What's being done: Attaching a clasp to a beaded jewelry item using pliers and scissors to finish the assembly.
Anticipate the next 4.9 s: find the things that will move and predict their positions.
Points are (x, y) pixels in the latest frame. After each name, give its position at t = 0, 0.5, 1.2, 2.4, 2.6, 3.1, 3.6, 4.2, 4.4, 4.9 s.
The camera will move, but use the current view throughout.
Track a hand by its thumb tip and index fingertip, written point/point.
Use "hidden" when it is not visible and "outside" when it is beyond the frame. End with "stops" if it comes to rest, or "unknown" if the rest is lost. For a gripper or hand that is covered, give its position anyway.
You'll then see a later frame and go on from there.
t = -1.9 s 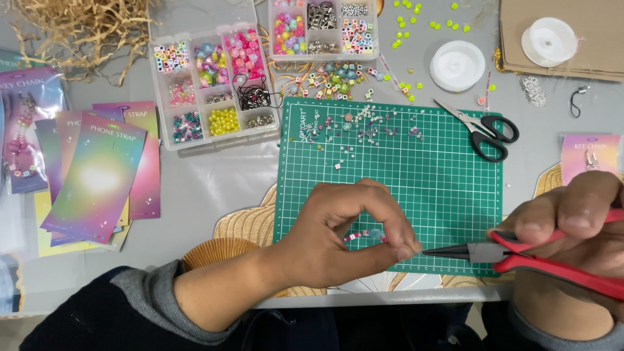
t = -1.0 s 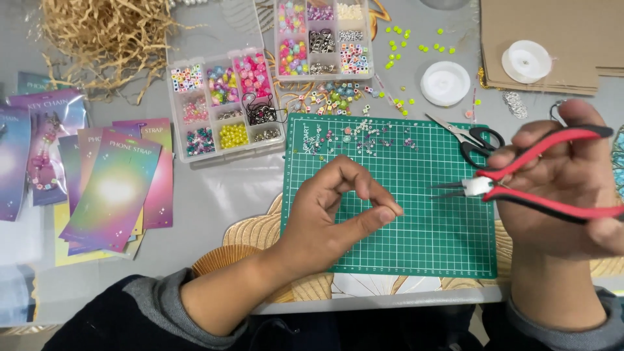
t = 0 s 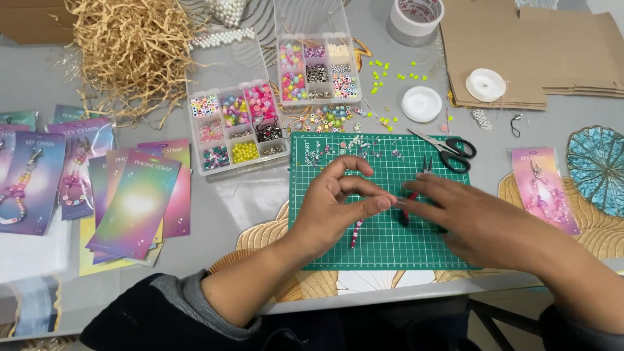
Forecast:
black-handled scissors: (446, 149) (446, 149) (446, 149) (446, 149) (446, 149) (446, 149) (446, 149) (447, 149) (460, 145) (430, 205)
pink, white and blue beaded strand: (358, 226) (357, 223) (360, 221) (363, 223) (364, 225) (362, 223) (365, 204) (366, 217) (364, 216) (358, 217)
left hand: (387, 201)/(372, 175) (386, 199)/(372, 172) (383, 191)/(387, 187) (388, 201)/(378, 200) (391, 204)/(379, 202) (386, 194)/(381, 190) (381, 193)/(377, 198) (379, 187)/(380, 194) (379, 187)/(381, 192) (376, 189)/(375, 192)
right hand: (456, 236)/(398, 206) (390, 187)/(397, 192) (396, 182)/(404, 187) (391, 193)/(392, 196) (393, 198)/(393, 201) (390, 188)/(392, 190) (415, 174)/(409, 165) (462, 168)/(454, 138) (471, 161)/(460, 135) (447, 224)/(430, 186)

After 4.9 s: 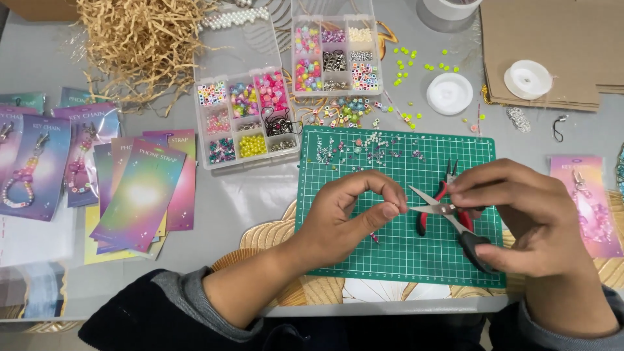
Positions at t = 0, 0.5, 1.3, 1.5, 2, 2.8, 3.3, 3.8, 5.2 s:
black-handled scissors: (456, 224) (451, 224) (447, 216) (445, 216) (444, 214) (428, 199) (473, 167) (496, 173) hidden
pink, white and blue beaded strand: (373, 235) (373, 233) (371, 229) (372, 229) (370, 229) (359, 218) (364, 222) (370, 224) (408, 216)
left hand: (395, 206)/(394, 207) (393, 207)/(391, 204) (392, 200)/(389, 197) (391, 201)/(389, 198) (389, 199)/(389, 197) (378, 185)/(383, 182) (383, 193)/(384, 194) (387, 190)/(389, 193) (380, 248)/(397, 218)
right hand: (475, 248)/(458, 201) (469, 243)/(459, 212) (464, 231)/(456, 208) (465, 230)/(453, 207) (463, 229)/(451, 206) (443, 211)/(436, 193) (477, 185)/(474, 153) (514, 189)/(500, 173) (463, 177)/(459, 183)

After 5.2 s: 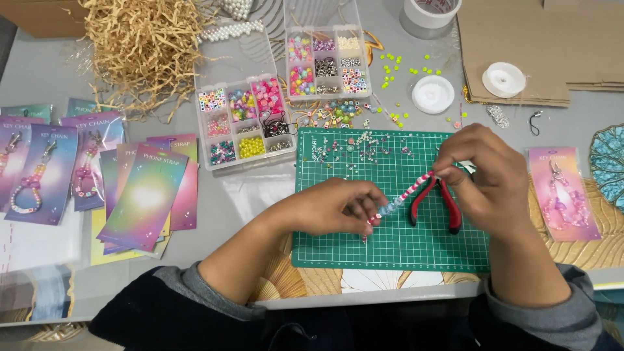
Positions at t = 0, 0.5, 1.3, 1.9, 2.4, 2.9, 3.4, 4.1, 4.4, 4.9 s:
red-handled pliers: (436, 195) (436, 195) (447, 206) (459, 212) (459, 212) (459, 212) (459, 212) (459, 212) (459, 212) (459, 198)
pink, white and blue beaded strand: (395, 203) (361, 212) (357, 212) (357, 213) (365, 199) stops
left hand: (370, 235)/(385, 208) (320, 236)/(339, 205) (285, 219)/(286, 223) (297, 225)/(298, 221) (288, 208)/(302, 210) (283, 202)/(302, 200) (304, 202)/(299, 205) (305, 197)/(303, 203) (312, 199)/(305, 207) (314, 208)/(307, 204)
right hand: (440, 163)/(438, 169) (404, 189)/(407, 187) (433, 219)/(433, 221) (401, 190)/(402, 187) (422, 181)/(425, 182) (422, 188)/(423, 189) (425, 188)/(425, 189) (429, 183)/(432, 188) (420, 190)/(425, 195) (430, 219)/(468, 193)

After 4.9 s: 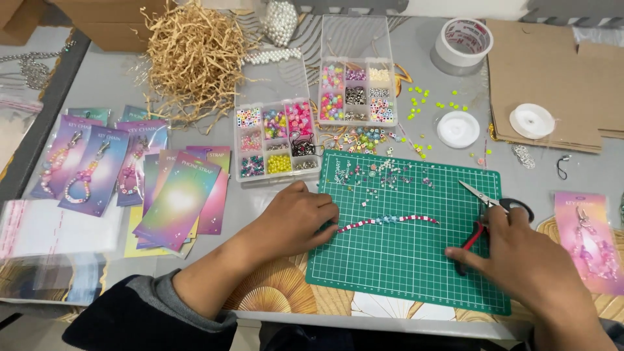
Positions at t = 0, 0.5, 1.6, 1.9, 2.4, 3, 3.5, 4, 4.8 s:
red-handled pliers: (481, 232) (502, 235) (507, 207) (506, 207) (505, 207) (503, 209) (501, 210) (460, 215) (454, 233)
small metal jump ring: hidden hidden hidden hidden hidden hidden (358, 96) (413, 178) (408, 208)
left hand: (336, 226)/(329, 222) (301, 148)/(298, 153) (357, 113)/(365, 122) (352, 108)/(365, 119) (358, 116)/(362, 122) (355, 113)/(359, 115) (364, 107)/(363, 102) (412, 180)/(414, 171) (402, 209)/(382, 213)
right hand: (449, 250)/(490, 229) (498, 257)/(495, 229) (514, 230)/(493, 195) (510, 230)/(493, 196) (509, 229)/(490, 196) (507, 230)/(488, 198) (507, 231)/(488, 200) (465, 229)/(449, 202) (441, 245)/(445, 221)

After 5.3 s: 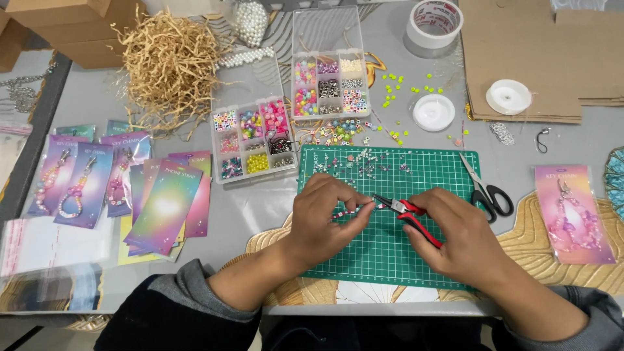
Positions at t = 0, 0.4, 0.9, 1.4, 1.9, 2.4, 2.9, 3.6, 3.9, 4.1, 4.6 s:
red-handled pliers: (414, 216) (578, 174) (623, 220) (588, 208) (433, 185) (439, 186) (414, 201) (402, 208) (401, 209) (401, 209) (396, 207)
black-handled scissors: (484, 190) (484, 190) (469, 184) (450, 183) (320, 151) (318, 175) (324, 220) (329, 231) stops
small metal jump ring: (374, 198) (560, 119) (595, 164) (552, 153) (396, 166) (403, 176) (375, 204) (370, 214) stops
left hand: (374, 202)/(354, 208) (439, 241)/(437, 239) (504, 217)/(484, 210) (453, 221)/(444, 224) (296, 171)/(318, 189) (324, 199)/(332, 161) (307, 228)/(319, 192) (303, 235)/(320, 211) (309, 236)/(319, 216) (311, 236)/(320, 213) (310, 233)/(318, 211)
right hand: (406, 225)/(410, 208) (554, 173)/(567, 163) (595, 216)/(609, 201) (561, 204)/(575, 194) (422, 186)/(426, 167) (431, 190)/(437, 173) (416, 207)/(417, 190) (406, 217)/(406, 197) (406, 218)/(406, 198) (404, 221)/(404, 200) (399, 222)/(394, 210)

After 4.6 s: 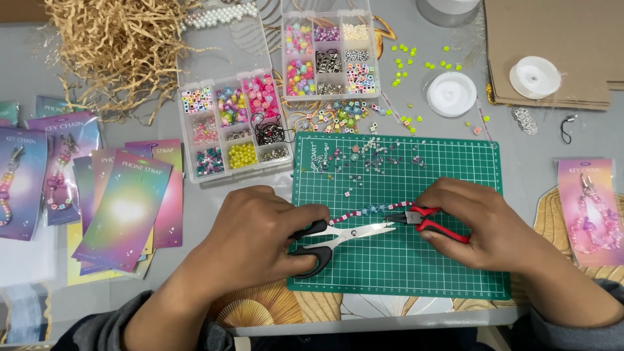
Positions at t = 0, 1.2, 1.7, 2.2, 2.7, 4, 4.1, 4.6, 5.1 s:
red-handled pliers: (429, 220) (439, 222) (489, 172) (476, 179) (486, 181) stops
black-handled scissors: (331, 239) (337, 237) (324, 222) (323, 222) (324, 226) (351, 263) (352, 264) (354, 278) (353, 267)
pink, white and blue beaded strand: (371, 210) (371, 210) (371, 210) (371, 210) (376, 208) (424, 218) (413, 235) (402, 227) (400, 233)
small metal jump ring: (386, 223) (394, 231) (376, 216) (373, 215) (375, 221) (411, 269) (412, 268) (412, 274) (409, 255)
left hand: (314, 246)/(323, 218) (316, 241)/(333, 220) (311, 228)/(315, 207) (302, 228)/(314, 207) (309, 231)/(315, 208) (333, 260)/(346, 237) (326, 263)/(347, 245) (329, 283)/(348, 259) (329, 277)/(345, 253)
right hand: (424, 233)/(415, 215) (433, 236)/(428, 206) (490, 196)/(492, 168) (469, 197)/(478, 177) (434, 213)/(433, 208) (448, 239)/(461, 238) (436, 249)/(444, 243) (430, 261)/(428, 255) (415, 256)/(413, 234)

